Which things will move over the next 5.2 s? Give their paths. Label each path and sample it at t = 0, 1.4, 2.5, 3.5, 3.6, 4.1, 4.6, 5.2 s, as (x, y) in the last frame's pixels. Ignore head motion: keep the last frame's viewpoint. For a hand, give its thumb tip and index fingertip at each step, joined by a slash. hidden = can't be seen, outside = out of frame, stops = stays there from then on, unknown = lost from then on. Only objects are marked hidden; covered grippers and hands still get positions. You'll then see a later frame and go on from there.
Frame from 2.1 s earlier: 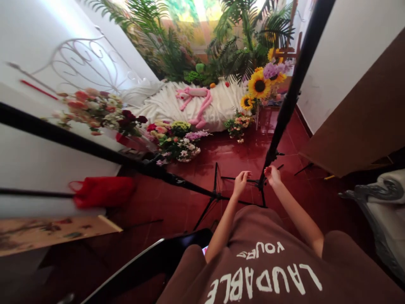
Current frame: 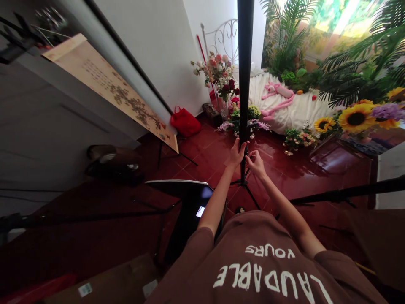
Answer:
black telescopic light stand: (348, 193) (348, 193) (348, 193) outside outside outside outside outside
left hand: (245, 143)/(246, 142) (245, 127)/(249, 128) (255, 169)/(252, 166) (351, 193)/(350, 191) (351, 193)/(350, 192) (351, 193)/(350, 192) (352, 194)/(351, 193) (347, 198)/(350, 190)
right hand: (246, 157)/(251, 156) (248, 156)/(252, 162) (302, 196)/(305, 196) (358, 202)/(349, 207) (358, 204)/(349, 206) (356, 208)/(356, 204) unknown

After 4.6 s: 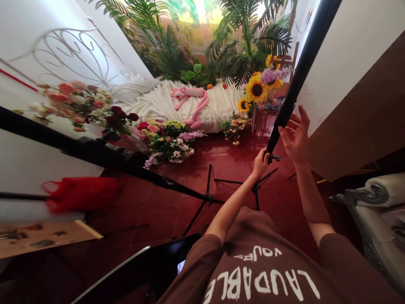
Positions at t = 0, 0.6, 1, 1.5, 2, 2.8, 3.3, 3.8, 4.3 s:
black telescopic light stand: (281, 120) (280, 124) (280, 126) (278, 127) (279, 126) (265, 155) stops
black telescopic light stand: (127, 165) (127, 165) (127, 165) (127, 165) (127, 165) (127, 165) (127, 165) (121, 160) (116, 159)
left hand: (269, 153)/(270, 151) (270, 157)/(269, 149) (270, 156)/(269, 150) (270, 157)/(270, 151) (270, 156)/(270, 151) (215, 187)/(216, 190) (139, 179)/(153, 173) (143, 181)/(156, 175) (146, 181)/(156, 175)

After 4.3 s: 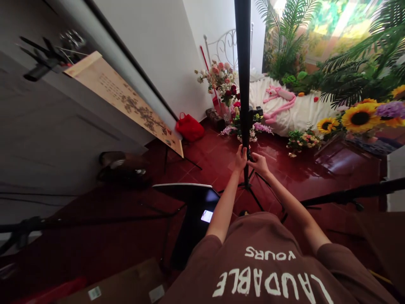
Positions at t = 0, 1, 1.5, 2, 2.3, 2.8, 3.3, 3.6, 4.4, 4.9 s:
black telescopic light stand: (354, 193) (354, 193) (354, 193) (354, 193) (354, 193) (354, 193) (354, 193) (354, 193) outside outside
black telescopic light stand: (245, 125) (245, 125) (245, 128) (245, 130) (245, 130) (244, 133) stops
left hand: (245, 147)/(248, 147) (246, 149)/(247, 144) (246, 150)/(246, 144) (246, 150)/(247, 145) (246, 150)/(247, 147) (246, 165)/(245, 160) (282, 178)/(284, 177) (335, 191)/(338, 188) (357, 199)/(355, 194) (356, 198)/(356, 193)
right hand: (247, 162)/(254, 162) (241, 144)/(246, 129) (251, 160)/(255, 155) (251, 157)/(254, 161) (249, 161)/(253, 160) (280, 180)/(281, 178) (332, 207)/(334, 206) (367, 211)/(358, 213) (361, 207)/(361, 205) (361, 206)/(361, 207)

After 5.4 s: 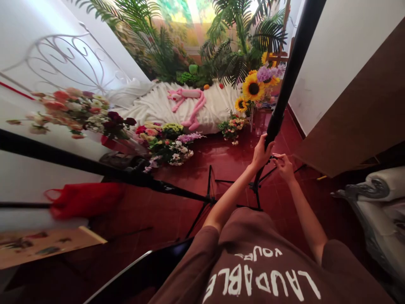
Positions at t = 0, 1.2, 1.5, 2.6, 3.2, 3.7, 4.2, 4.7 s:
black telescopic light stand: (276, 122) (274, 124) (265, 152) stops
black telescopic light stand: (127, 177) (127, 177) (127, 177) (116, 169) (116, 165) (118, 165) (105, 162) (101, 162)
left hand: (273, 143)/(271, 136) (273, 149)/(271, 145) (253, 171)/(252, 166) (148, 184)/(158, 179) (147, 187)/(156, 181) (150, 186)/(157, 182) (118, 182)/(129, 176) (97, 177)/(115, 172)
right hand: (274, 160)/(275, 158) (272, 156)/(272, 155) (273, 161)/(275, 159) (223, 183)/(224, 181) (160, 190)/(175, 192) (165, 196)/(172, 195) (160, 193)/(172, 193) (159, 189)/(164, 196)

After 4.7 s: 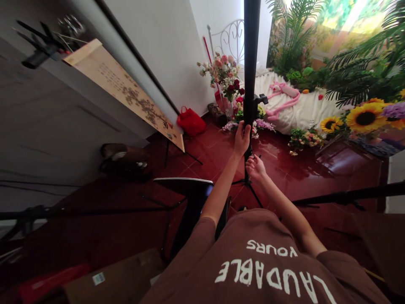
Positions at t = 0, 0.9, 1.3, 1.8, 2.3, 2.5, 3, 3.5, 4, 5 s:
black telescopic light stand: (356, 195) (356, 195) (356, 195) (356, 195) (404, 181) outside (404, 179) outside outside (401, 181)
black telescopic light stand: (249, 117) (248, 128) stops
left hand: (248, 125)/(251, 127) (246, 153)/(246, 147) (259, 172)/(261, 174) (318, 182)/(319, 184) (362, 197)/(359, 196) (361, 196)/(358, 196) (360, 196)/(357, 195) (360, 197)/(357, 197) (357, 201)/(355, 193) (356, 200)/(355, 195)
right hand: (252, 153)/(253, 160) (269, 171)/(272, 173) (293, 194)/(296, 194) (335, 207)/(339, 210) (369, 205)/(364, 215) (364, 204)/(357, 211) (364, 211)/(360, 205) outside (373, 190)/(397, 180) (363, 209)/(357, 205)

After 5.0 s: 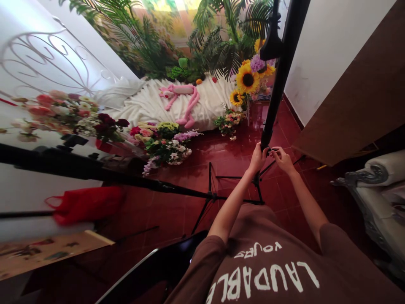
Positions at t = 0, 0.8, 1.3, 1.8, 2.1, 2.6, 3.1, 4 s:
black telescopic light stand: (271, 117) (271, 118) (238, 165) stops
black telescopic light stand: (120, 177) (120, 177) (120, 177) (120, 177) (115, 172) (122, 171) (115, 169) (127, 165)
left hand: (267, 148)/(265, 144) (266, 151)/(264, 145) (196, 194)/(201, 195) unknown
right hand: (272, 151)/(271, 150) (272, 146)/(274, 153) (260, 177)/(256, 180) (238, 183)/(234, 187) (198, 187)/(196, 195) (158, 188)/(169, 191) (131, 192)/(126, 172) (128, 190)/(115, 167)

